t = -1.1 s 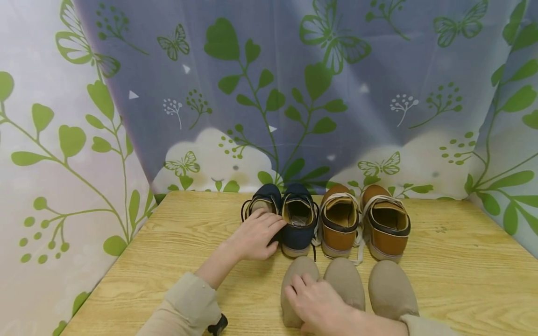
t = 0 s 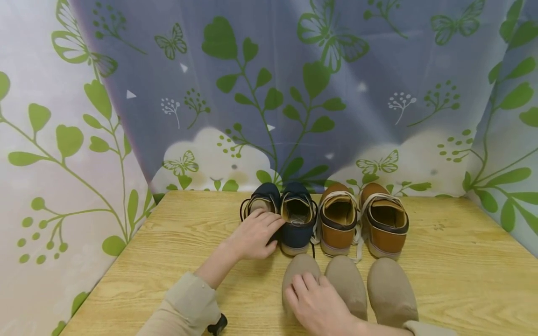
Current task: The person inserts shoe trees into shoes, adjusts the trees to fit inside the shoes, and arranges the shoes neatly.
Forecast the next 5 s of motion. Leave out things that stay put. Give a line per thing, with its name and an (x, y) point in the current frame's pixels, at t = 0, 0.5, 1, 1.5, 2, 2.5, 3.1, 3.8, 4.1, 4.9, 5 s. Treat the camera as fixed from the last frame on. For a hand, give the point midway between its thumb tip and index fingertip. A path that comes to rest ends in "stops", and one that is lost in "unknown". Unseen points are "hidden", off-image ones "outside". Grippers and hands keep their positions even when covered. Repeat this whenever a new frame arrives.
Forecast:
beige shoe tree: (299, 285) (299, 283) (300, 281) (301, 281) (297, 279) (300, 263) (302, 246) (313, 224) (317, 212) stops
right hand: (292, 284) (297, 280) (291, 274) (295, 273) (299, 270) (303, 262) (313, 250) (327, 229) (329, 216) (327, 213) (325, 212)

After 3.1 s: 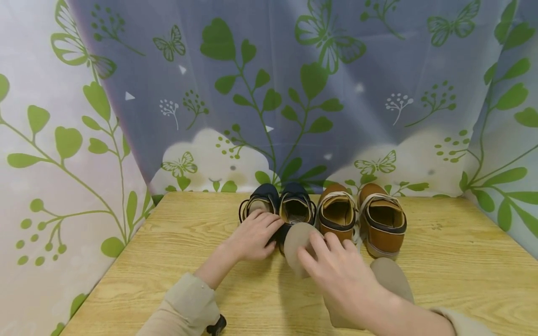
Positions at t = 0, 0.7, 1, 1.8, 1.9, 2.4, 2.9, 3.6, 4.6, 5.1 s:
beige shoe tree: (300, 246) (311, 224) (315, 213) (314, 210) (314, 210) (307, 212) (303, 213) (297, 213) stops
right hand: (311, 250) (325, 229) (327, 216) (325, 213) (323, 212) (318, 212) (314, 214) (306, 211) (302, 210) (301, 210)

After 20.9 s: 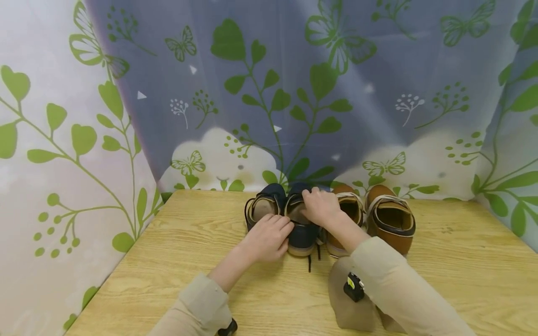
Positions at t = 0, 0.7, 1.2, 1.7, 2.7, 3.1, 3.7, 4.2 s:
left hand: (290, 228) (298, 228) (302, 227) (311, 226) (324, 225) (327, 228) stops
right hand: (303, 205) (313, 210) (320, 220) (331, 231) (339, 272) (347, 294) (345, 285) (346, 287)

